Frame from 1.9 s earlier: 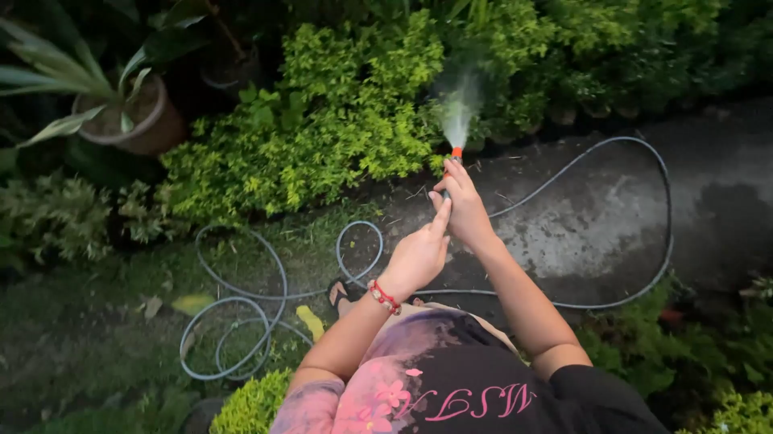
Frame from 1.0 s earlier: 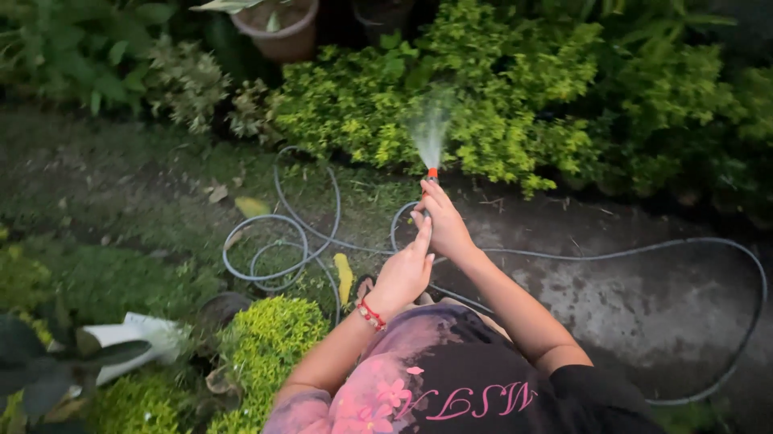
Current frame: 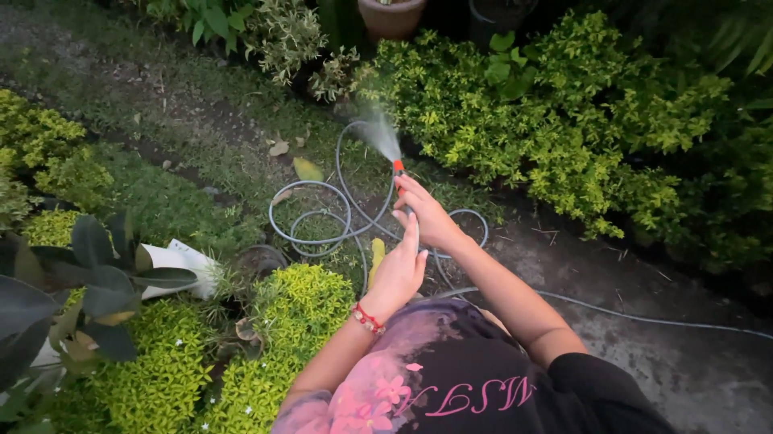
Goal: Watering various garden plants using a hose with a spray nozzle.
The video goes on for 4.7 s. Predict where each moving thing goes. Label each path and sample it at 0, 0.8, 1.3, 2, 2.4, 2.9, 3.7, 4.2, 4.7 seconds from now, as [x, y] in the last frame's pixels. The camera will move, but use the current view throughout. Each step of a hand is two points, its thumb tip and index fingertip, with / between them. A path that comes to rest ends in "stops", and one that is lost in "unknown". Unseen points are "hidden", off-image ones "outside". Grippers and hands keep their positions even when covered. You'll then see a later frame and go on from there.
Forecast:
grey garden hose with orange spray nozzle: [400, 174] [420, 157] [400, 145] [406, 163] [453, 187] [459, 192] [514, 220] [553, 241] [568, 243]
left hand: [424, 254]/[413, 213] [411, 233]/[412, 194] [393, 223]/[392, 183] [395, 234]/[399, 197] [426, 253]/[439, 216] [434, 260]/[447, 222] [483, 282]/[501, 248] [521, 307]/[542, 271] [535, 311]/[556, 277]
right hand: [393, 213]/[396, 206] [400, 191]/[405, 186] [381, 182]/[386, 176] [388, 193]/[393, 189] [428, 211]/[433, 207] [434, 217]/[439, 214] [483, 240]/[488, 236] [517, 259]/[524, 255] [530, 262]/[536, 258]

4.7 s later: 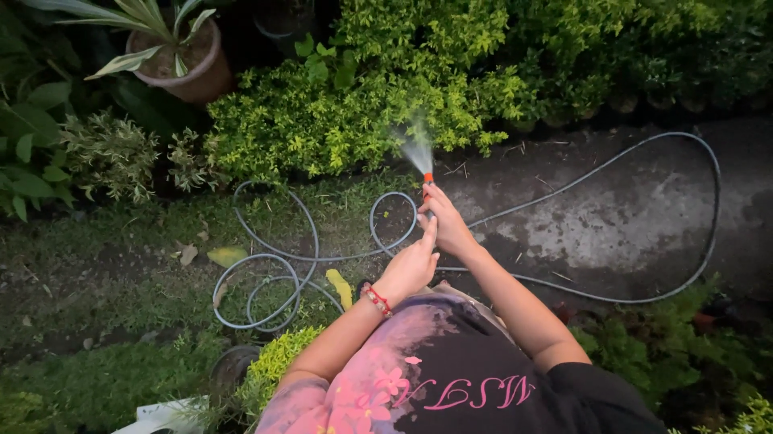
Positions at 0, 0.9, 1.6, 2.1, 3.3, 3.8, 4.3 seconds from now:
grey garden hose with orange spray nozzle: [429, 184] [433, 160] [441, 158] [440, 161] [385, 182] [426, 184] [502, 182]
left hand: [436, 258]/[434, 218] [448, 244]/[441, 202] [454, 245]/[448, 200] [454, 246]/[447, 203] [424, 259]/[406, 219] [449, 255]/[437, 216] [497, 252]/[499, 213]
right hand: [417, 217]/[419, 211] [418, 196]/[423, 191] [423, 195]/[428, 190] [423, 198]/[428, 192] [384, 218]/[387, 210] [415, 213]/[419, 208] [476, 206]/[481, 202]

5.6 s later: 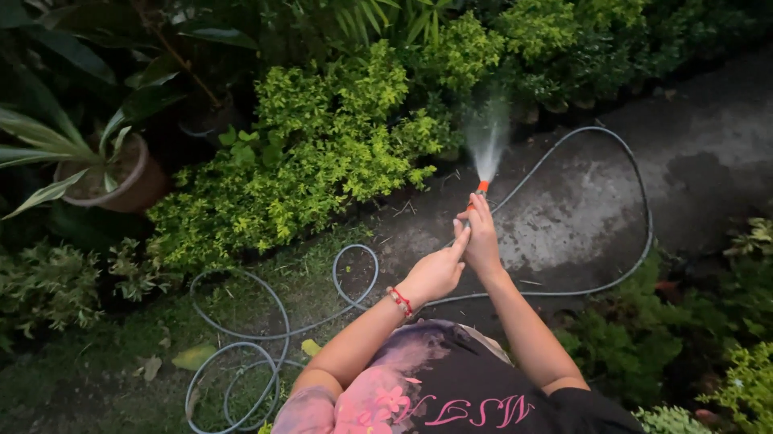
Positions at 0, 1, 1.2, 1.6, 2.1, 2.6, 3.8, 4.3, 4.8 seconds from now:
grey garden hose with orange spray nozzle: [479, 194] [450, 192] [408, 198] [315, 187] [250, 184] [245, 175] [262, 180] [244, 183] [283, 180]
left hand: [462, 267]/[467, 228] [442, 264]/[445, 228] [410, 266]/[412, 230] [323, 264]/[323, 225] [265, 266]/[260, 225] [261, 255]/[255, 215] [274, 259]/[266, 221] [258, 261]/[250, 222] [278, 261]/[277, 220]
right hand: [456, 221]/[460, 217] [433, 218]/[438, 214] [400, 223]/[403, 217] [312, 222]/[315, 215] [253, 223]/[254, 217] [243, 213]/[245, 211] [245, 219]/[251, 214] [237, 225]/[244, 222] [269, 218]/[276, 215]

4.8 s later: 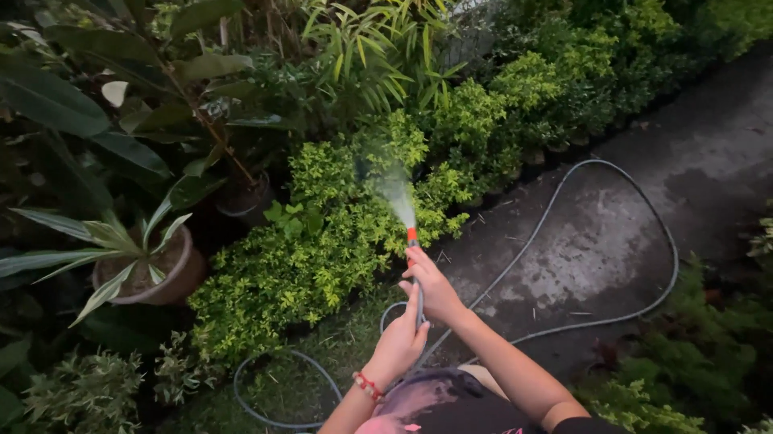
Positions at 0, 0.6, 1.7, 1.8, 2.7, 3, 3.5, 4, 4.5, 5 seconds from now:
grey garden hose with orange spray nozzle: [413, 244] [466, 217] [563, 178] [561, 180] [612, 163] [607, 140] [607, 89] [645, 68] [720, 65] [702, 83]
left hand: [427, 325]/[416, 283] [470, 300]/[466, 256] [572, 250]/[568, 210] [574, 249]/[569, 212] [613, 231]/[611, 197] [604, 205]/[605, 174] [598, 145]/[602, 117] [636, 126]/[640, 96] [723, 116]/[723, 88] [726, 114]/[719, 94]
right hand: [401, 283]/[406, 279] [445, 255]/[452, 249] [539, 212]/[544, 208] [540, 213]/[545, 209] [583, 195]/[588, 192] [578, 173]/[583, 170] [577, 121]/[583, 119] [617, 100]/[623, 98] [689, 98]/[694, 96] [679, 109]/[683, 108]

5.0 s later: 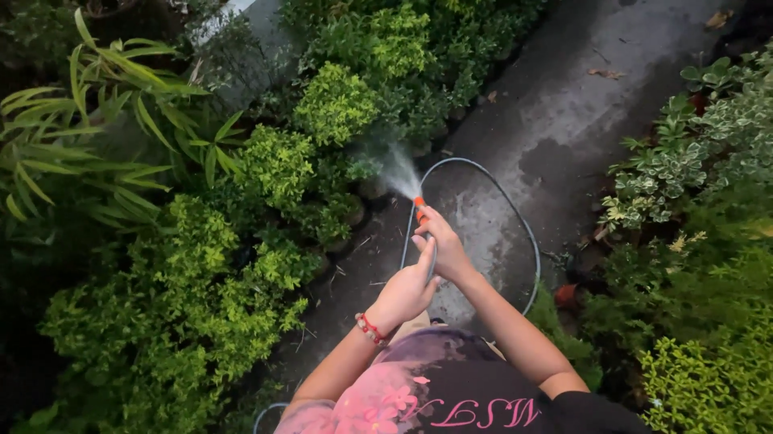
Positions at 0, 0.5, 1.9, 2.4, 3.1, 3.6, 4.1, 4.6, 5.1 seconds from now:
grey garden hose with orange spray nozzle: [420, 209] [422, 170] outside outside outside outside outside outside outside
left hand: [438, 282]/[433, 239] [425, 236]/[426, 197] [572, 79]/[552, 38] [578, 12]/outside outside outside outside outside outside
right hand: [412, 237]/[417, 231] [409, 198]/[416, 195] [529, 40]/[533, 31] outside outside outside outside outside outside

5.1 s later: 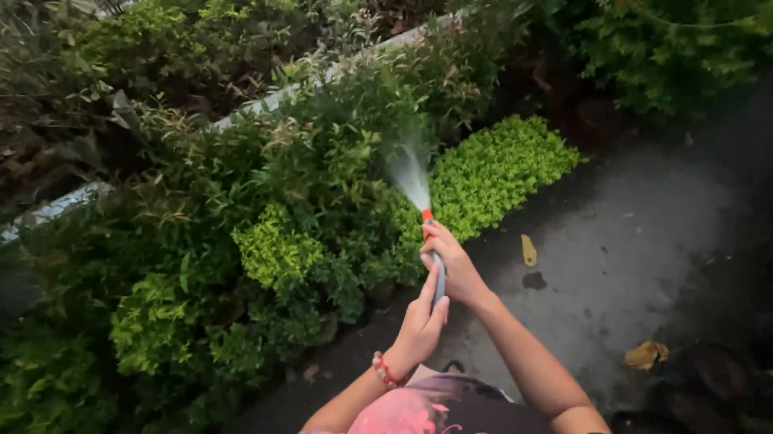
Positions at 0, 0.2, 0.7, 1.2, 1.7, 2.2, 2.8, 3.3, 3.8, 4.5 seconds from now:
grey garden hose with orange spray nozzle: [428, 222] [452, 211] [463, 170] [458, 142] [510, 107] [516, 114] [513, 126] [508, 113] [522, 105] [526, 103]
left hand: [444, 301]/[436, 263] [468, 283]/[458, 248] [476, 231]/[469, 202] [476, 197]/[464, 168] [523, 157]/[508, 138] [551, 157]/[527, 143] [557, 165]/[528, 155] [537, 156]/[514, 142] [538, 152]/[522, 136] [563, 139]/[538, 127]
right hand: [422, 256]/[422, 257] [446, 242]/[445, 244] [456, 200]/[458, 203] [451, 169]/[454, 171] [499, 133]/[501, 136] [513, 143]/[514, 144] [513, 156]/[517, 155] [501, 143]/[505, 143] [512, 136]/[513, 135] [526, 132]/[529, 132]

